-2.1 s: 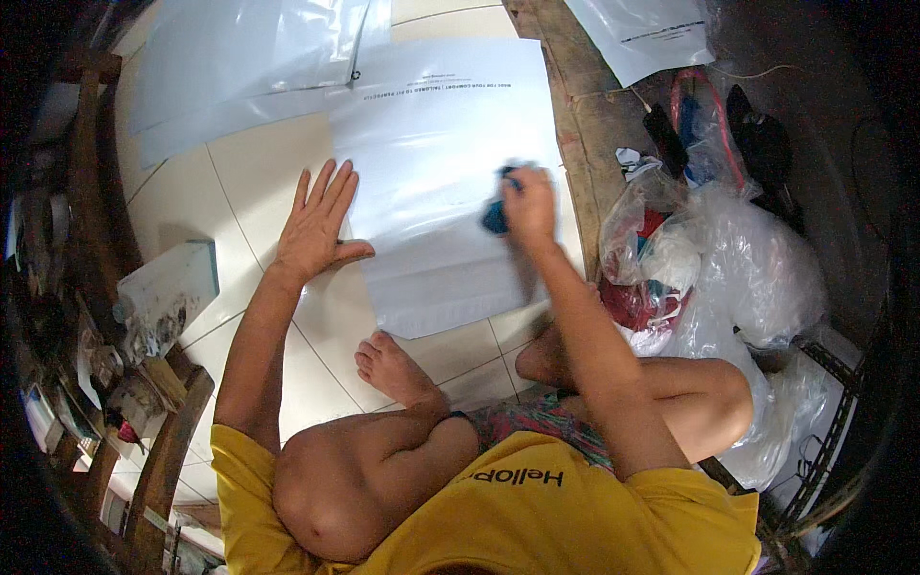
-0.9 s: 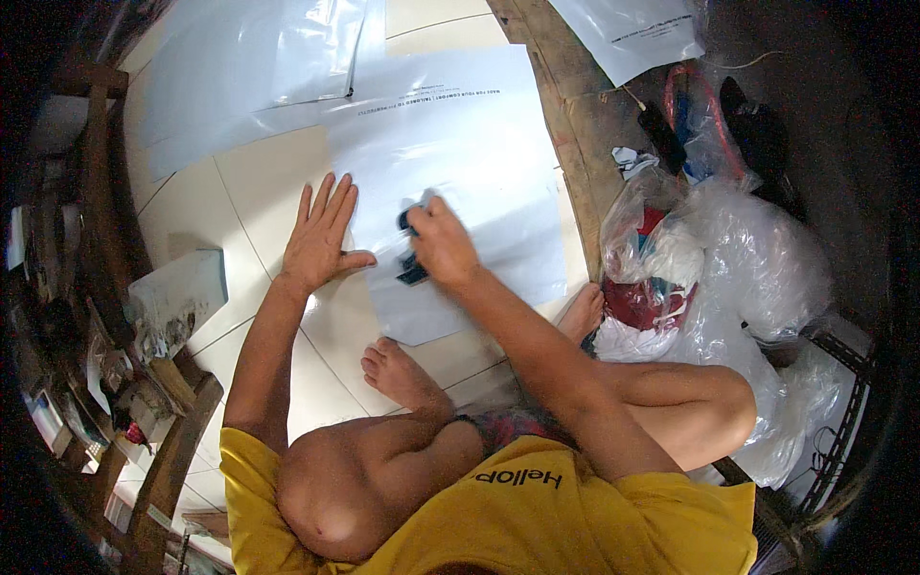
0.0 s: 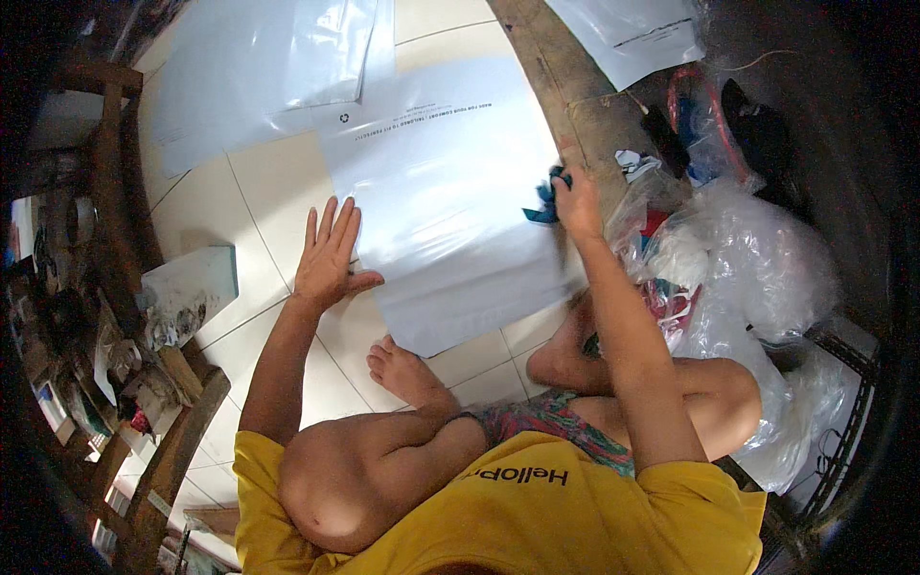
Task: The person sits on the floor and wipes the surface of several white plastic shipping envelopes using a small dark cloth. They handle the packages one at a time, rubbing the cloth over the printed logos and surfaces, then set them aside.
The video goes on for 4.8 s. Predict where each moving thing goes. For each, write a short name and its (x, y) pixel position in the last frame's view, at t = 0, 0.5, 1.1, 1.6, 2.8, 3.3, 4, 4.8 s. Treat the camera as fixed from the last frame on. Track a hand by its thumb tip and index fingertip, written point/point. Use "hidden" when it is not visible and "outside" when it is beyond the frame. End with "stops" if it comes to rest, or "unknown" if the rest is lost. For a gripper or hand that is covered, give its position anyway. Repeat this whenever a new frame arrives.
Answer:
small dark teal cloth: (551, 197) (425, 249) (477, 225) (513, 214) (396, 208) (368, 209) (389, 200) (483, 136)
white plastic envelope with small print: (446, 204) (427, 215) (423, 230) stops
left hand: (377, 283)/(352, 209) (364, 306)/(333, 238) (363, 304)/(336, 235) (368, 304)/(337, 234) (350, 260)/(302, 214) (351, 270)/(302, 219) stops
right hand: (546, 181)/(552, 177) (433, 249)/(434, 240) (486, 231)/(483, 218) (505, 210)/(505, 198) (392, 190)/(386, 177) (374, 196)/(370, 192) (393, 183)/(390, 179) (472, 123)/(473, 114)

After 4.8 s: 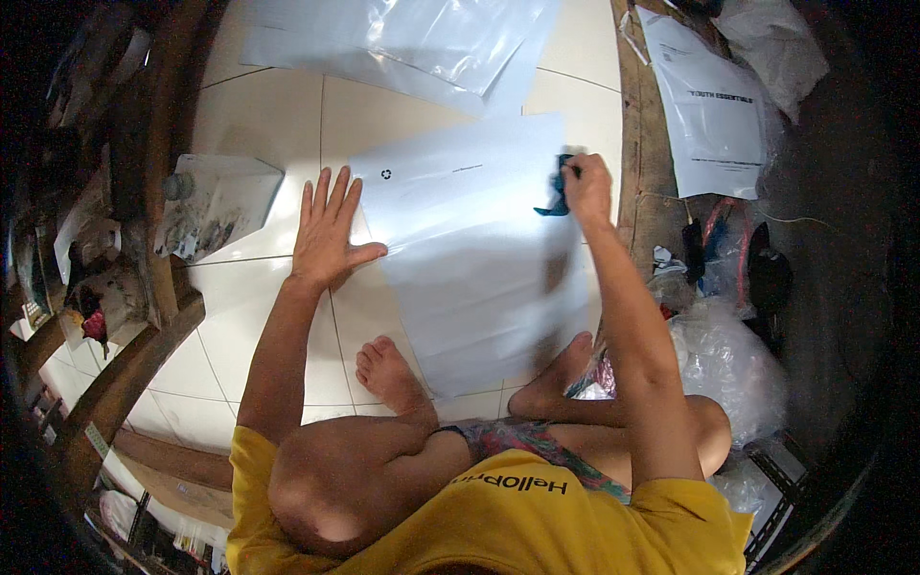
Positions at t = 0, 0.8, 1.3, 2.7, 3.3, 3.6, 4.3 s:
small dark teal cloth: (561, 184) (390, 218) (529, 169) (515, 191) (560, 191) (497, 185) (366, 206)
right hand: (557, 168)/(561, 161) (408, 202)/(404, 195) (521, 156)/(519, 150) (522, 183)/(524, 173) (559, 176)/(555, 162) (511, 165)/(509, 158) (369, 188)/(364, 180)

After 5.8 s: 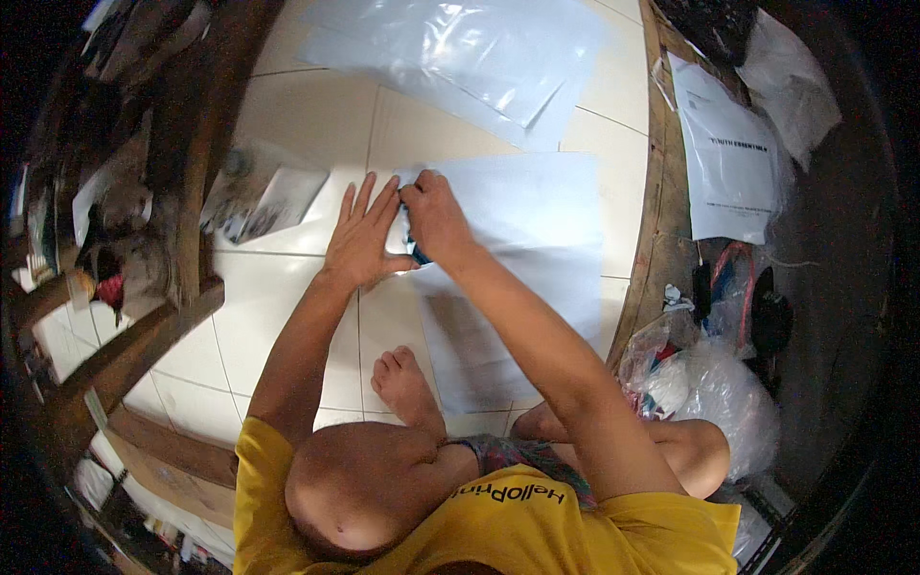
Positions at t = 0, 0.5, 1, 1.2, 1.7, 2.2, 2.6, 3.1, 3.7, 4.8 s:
small dark teal cloth: (411, 226) (593, 199) (536, 213) (588, 212) (510, 200) (414, 214) (568, 209) (566, 176) (575, 306) (571, 354)
white plastic envelope with small print: (509, 277) (507, 272) (499, 275) (498, 273) (496, 268) (506, 269) (501, 268) (519, 262) (495, 264) (483, 267)
right hand: (430, 199)/(424, 191) (595, 183)/(598, 169) (549, 197)/(546, 186) (593, 192)/(595, 181) (527, 179)/(525, 171) (424, 228)/(422, 217) (580, 198)/(575, 188) (577, 158)/(576, 145) (586, 296)/(589, 283) (583, 339)/(588, 333)

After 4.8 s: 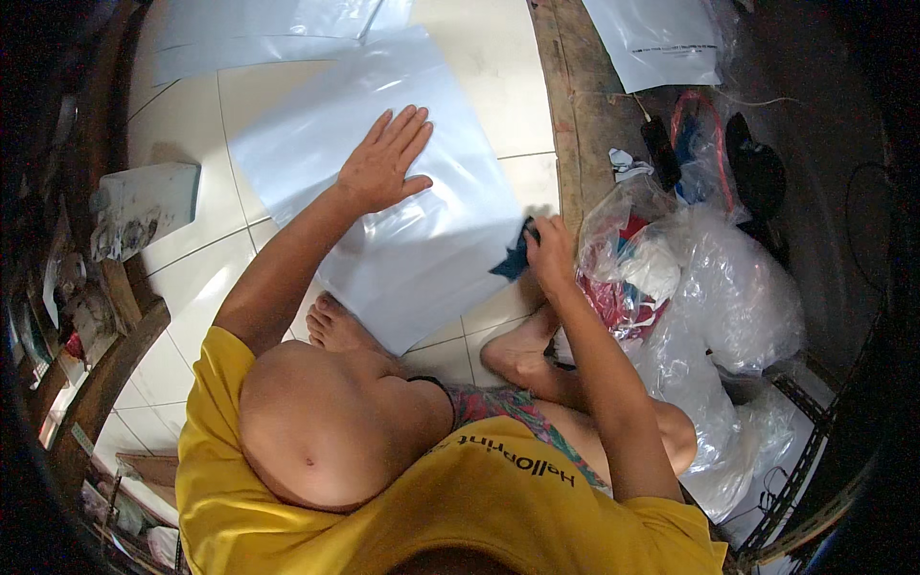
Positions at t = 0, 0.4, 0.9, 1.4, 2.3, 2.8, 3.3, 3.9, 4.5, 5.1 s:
small dark teal cloth: (519, 250) (472, 267) (508, 281) (559, 264) (502, 300) (513, 304) (512, 313) (508, 311) (564, 309) (633, 210)
white plastic envelope with small print: (381, 184) (382, 179) (383, 185) (393, 183) hidden outside outside (287, 27) stops
white plastic envelope with Youth Essentials logo: (660, 23) (660, 23) (660, 23) (660, 23) (660, 23) (660, 23) (660, 23) (660, 23) outside (510, 22)
left hand: (430, 179)/(430, 123) (436, 206)/(444, 147) (407, 276)/(420, 213) (449, 328)/(450, 316) unknown
right hand: (527, 229)/(532, 221) (474, 265)/(473, 254) (516, 269)/(514, 257) (563, 251)/(565, 240) (501, 288)/(499, 279) (505, 295)/(506, 285) (506, 302)/(507, 291) (502, 301)/(492, 282) (574, 285)/(553, 279) (640, 196)/(629, 176)

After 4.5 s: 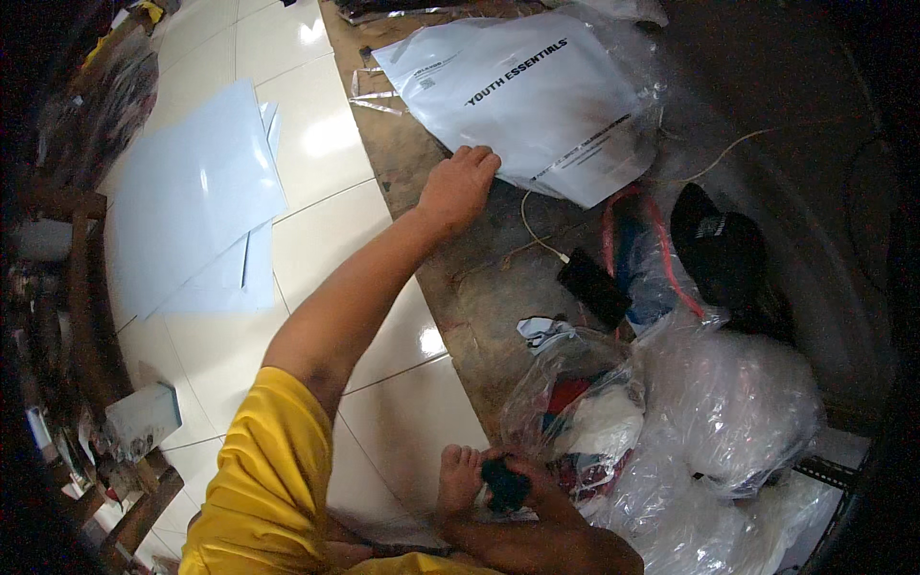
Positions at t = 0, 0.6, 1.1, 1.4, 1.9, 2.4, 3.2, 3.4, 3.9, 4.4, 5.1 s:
small dark teal cloth: (505, 484) (528, 411) (405, 405) (386, 409) (374, 455) (349, 459) (348, 340) (339, 430) (340, 348) (339, 328) (351, 329)
white plastic envelope with Youth Essentials logo: (523, 98) (242, 371) (222, 449) (222, 469) (216, 483) (214, 491) stops
left hand: (488, 179)/(493, 162) (303, 423)/(299, 424) (328, 481)/(319, 475) (351, 484)/(316, 470) (370, 475)/(311, 462) (373, 476)/(310, 464) stops
right hand: (512, 462)/(493, 456) (530, 398)/(520, 373) (393, 399)/(384, 373) (378, 405)/(368, 377) (371, 460)/(353, 435) (361, 463)/(356, 460) (351, 353)/(344, 345) (349, 431)/(351, 422) (347, 366)/(351, 361) (342, 332)/(340, 328) (359, 346)/(353, 341)

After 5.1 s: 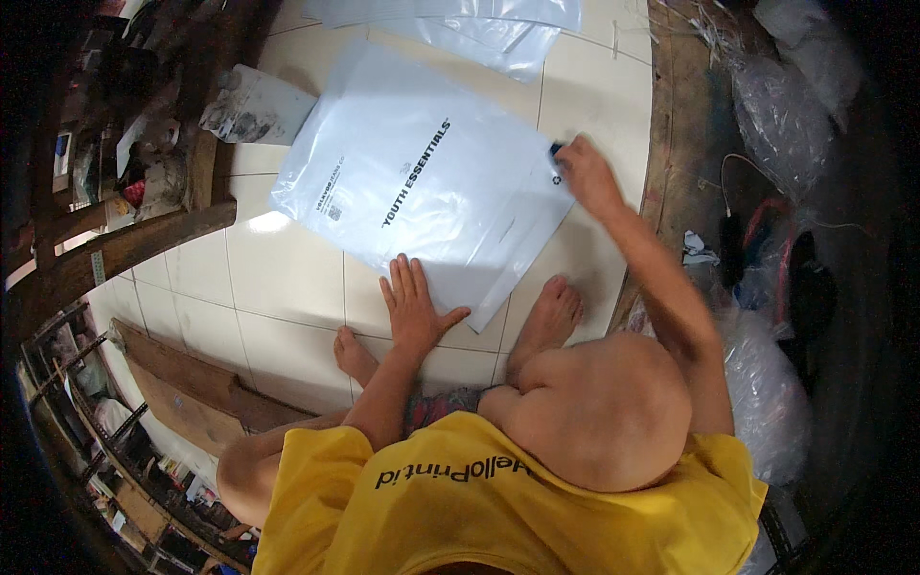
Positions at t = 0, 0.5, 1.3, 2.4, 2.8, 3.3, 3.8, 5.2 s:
small dark teal cloth: (556, 154) (569, 151) (539, 161) (546, 170) (544, 164) (529, 152) (433, 298) (434, 257)
right hand: (554, 171)/(550, 164) (569, 168)/(566, 161) (534, 177)/(533, 170) (545, 184)/(547, 179) (544, 180)/(541, 172) (533, 170)/(528, 161) (451, 309)/(446, 301) (448, 268)/(448, 262)

